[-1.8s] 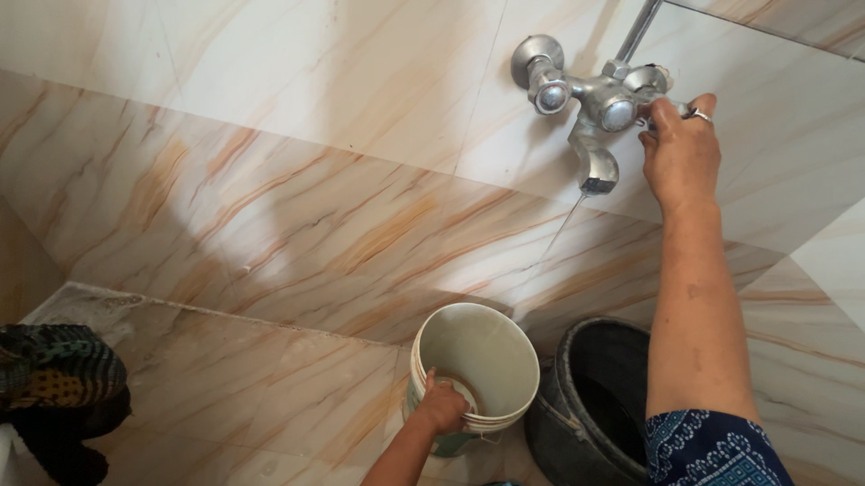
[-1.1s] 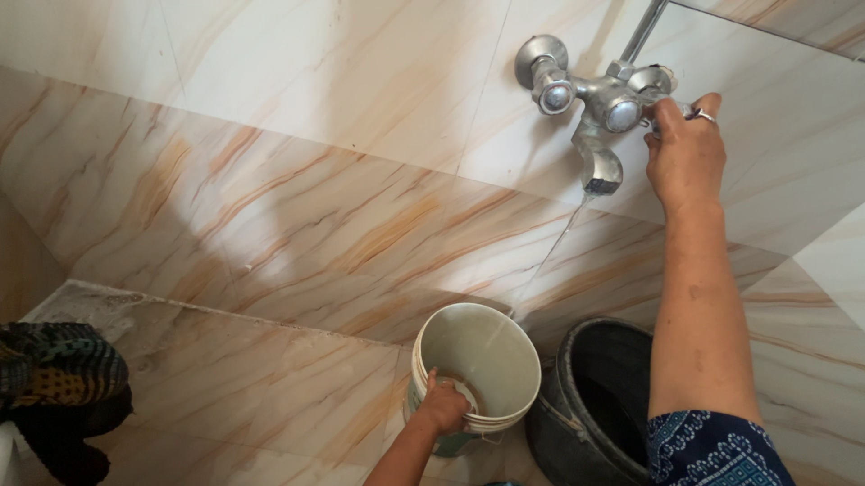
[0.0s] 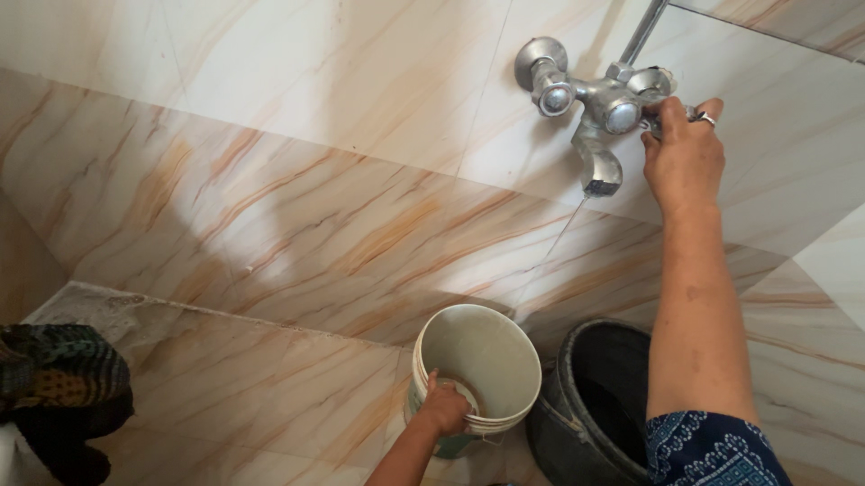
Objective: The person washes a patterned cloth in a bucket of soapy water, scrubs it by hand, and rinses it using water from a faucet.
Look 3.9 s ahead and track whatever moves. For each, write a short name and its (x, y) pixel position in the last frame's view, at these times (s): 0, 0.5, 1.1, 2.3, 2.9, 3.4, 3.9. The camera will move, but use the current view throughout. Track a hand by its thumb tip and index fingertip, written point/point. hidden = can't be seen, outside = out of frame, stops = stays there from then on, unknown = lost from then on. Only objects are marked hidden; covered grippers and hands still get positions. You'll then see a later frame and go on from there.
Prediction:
right hand: (646, 139)/(661, 111) (653, 139)/(655, 116) (653, 140)/(655, 117) (643, 127)/(667, 109) (645, 122)/(673, 111) (654, 126)/(666, 128) (652, 126)/(687, 101)

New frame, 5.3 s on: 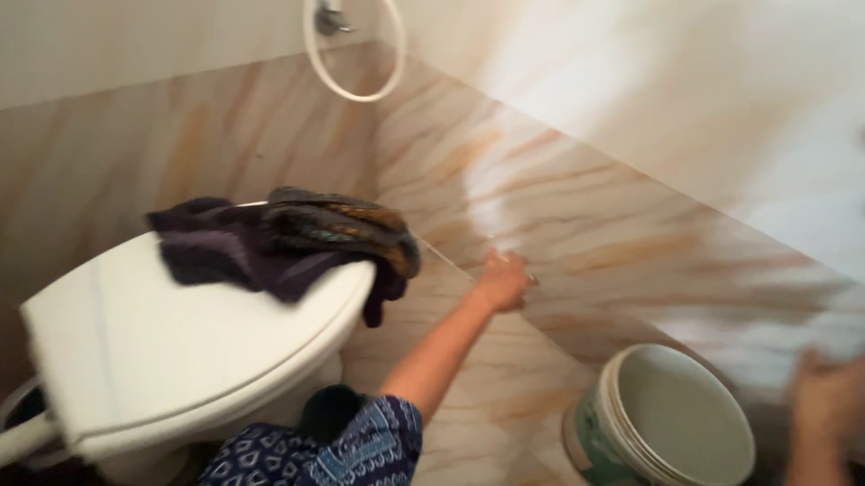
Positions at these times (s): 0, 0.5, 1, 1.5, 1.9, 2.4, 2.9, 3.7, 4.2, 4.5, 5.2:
patterned cloth: (345, 227) (345, 227) (363, 232) (388, 202) (459, 192) (519, 260) (550, 298) (610, 295) (633, 352) (627, 402) (595, 424)
left hand: (520, 308)/(534, 284) (366, 221)/(354, 170) (322, 228)/(314, 190) (363, 169)/(362, 138) (441, 177)/(444, 139) (517, 242)/(518, 209) (554, 300)/(551, 258) (523, 355)/(563, 381) (566, 384)/(578, 379) (579, 395)/(586, 380) (593, 401)/(599, 381)
right hand: (775, 347)/(829, 358) (596, 368)/(620, 364) (488, 317)/(494, 301) (461, 303)/(465, 290) (486, 275)/(498, 260) (566, 247)/(562, 241) (639, 265)/(635, 266) (726, 271)/(714, 271) (771, 349)/(761, 345) (741, 401)/(730, 394) (654, 403)/(647, 396)

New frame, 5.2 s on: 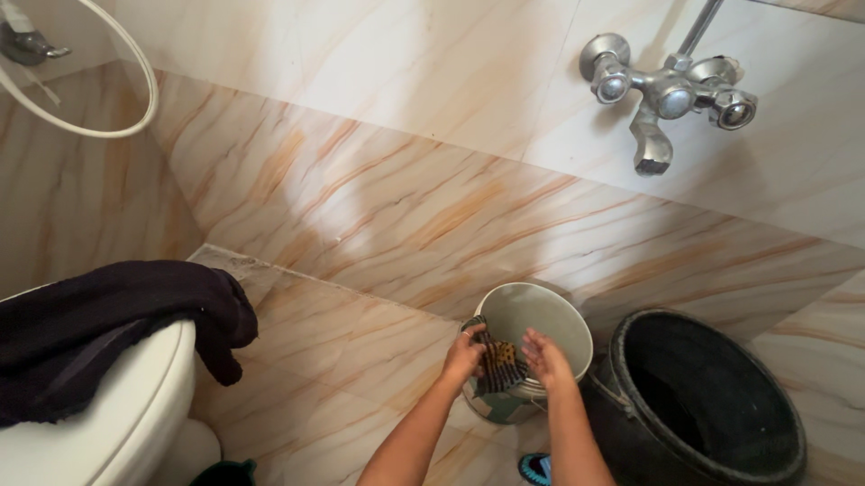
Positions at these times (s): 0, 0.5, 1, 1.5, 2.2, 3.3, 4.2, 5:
left hand: (483, 347)/(483, 327) (458, 345)/(459, 332) (456, 341)/(463, 331) (454, 323)/(461, 317) (318, 255)/(322, 250) (229, 277)/(222, 273) (390, 347)/(388, 317) (491, 385)/(506, 362)
right hand: (528, 326)/(523, 322) (483, 348)/(495, 330) (499, 340)/(509, 343) (507, 337)/(515, 345) (517, 329)/(528, 341) (512, 327)/(520, 330) (497, 344)/(504, 340) (544, 332)/(541, 331)

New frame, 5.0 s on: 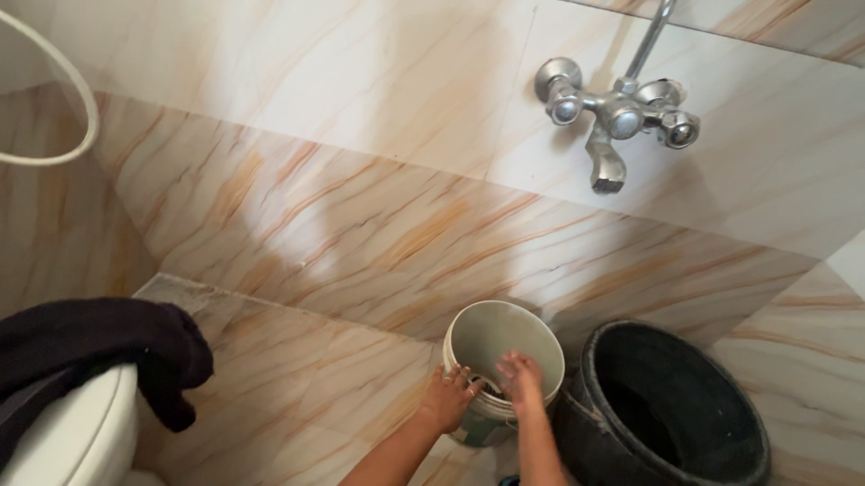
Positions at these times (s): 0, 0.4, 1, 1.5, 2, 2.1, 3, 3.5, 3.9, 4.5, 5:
chrome faucet knob: (679, 130) (679, 130) (658, 125) (658, 128) (660, 128) (660, 127) (654, 128) (657, 127) (668, 122) stops
white plastic bucket: (501, 369) (495, 359) (490, 353) (486, 353) (486, 355) (486, 354) (485, 352) (487, 355) (483, 357) (488, 362) (480, 362)
left hand: (463, 407)/(477, 381) (480, 387)/(468, 382) (474, 392)/(469, 394) (472, 389)/(468, 389) (471, 390)/(467, 390) (470, 390)/(467, 390) (470, 390)/(465, 389) (472, 389)/(467, 389) (471, 387)/(465, 388) (436, 381)/(444, 374) (321, 386)/(312, 376)
right hand: (513, 348)/(510, 348) (673, 189)/(666, 197) (633, 136)/(667, 123) (634, 138)/(664, 123) (637, 146)/(657, 115) (635, 144)/(658, 115) (631, 136)/(665, 124) (628, 144)/(674, 103) (532, 270)/(565, 254) (462, 365)/(467, 367) (463, 373)/(468, 366)

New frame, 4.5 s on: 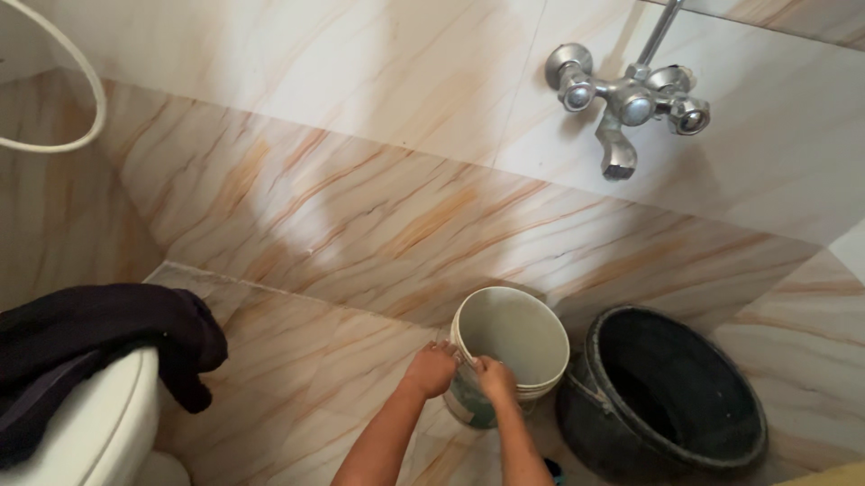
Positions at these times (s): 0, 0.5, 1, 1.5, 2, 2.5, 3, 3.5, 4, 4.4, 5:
white plastic bucket: (507, 352) (498, 352) (492, 354) (497, 353) (524, 361) (524, 361) (524, 361) (524, 361) (525, 338) (520, 340) (514, 336)
green plastic mug: hidden outside outside (312, 427) (476, 358) (510, 365) (500, 311) (518, 287) (657, 311) (637, 361) hidden
left hand: (448, 370)/(455, 364) (334, 374)/(325, 364) (261, 485)/(260, 479) (316, 432)/(330, 418) (444, 365)/(458, 367) (534, 348)/(532, 348) (560, 344)/(555, 342) (538, 326)/(537, 318) (521, 377)/(504, 354) (523, 393)/(483, 398) (521, 390)/(478, 394)
right hand: (473, 355)/(477, 356) (474, 362)/(478, 356) (472, 368)/(477, 362) (470, 363)/(473, 360) (518, 330)/(499, 324) (523, 322)/(513, 313) (523, 310)/(523, 293) (540, 307)/(527, 308) (677, 329)/(675, 326) (652, 367)/(654, 359) (600, 390)/(593, 378)

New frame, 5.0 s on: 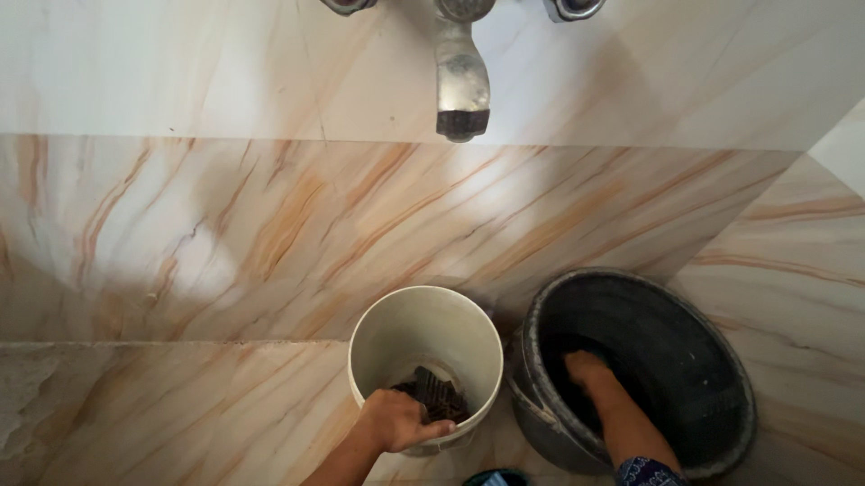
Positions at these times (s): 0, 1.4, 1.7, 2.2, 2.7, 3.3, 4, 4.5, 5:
green plastic mug: hidden (491, 278) (496, 284) (621, 331) (604, 366) (589, 368) (578, 369) hidden hidden
right hand: (571, 374)/(563, 356) (510, 277)/(488, 253) (533, 278)/(529, 251) (653, 334)/(666, 323) (625, 349)/(638, 344) (611, 361)/(621, 352) (594, 376)/(600, 362) (567, 358)/(559, 347) (569, 372)/(566, 369)

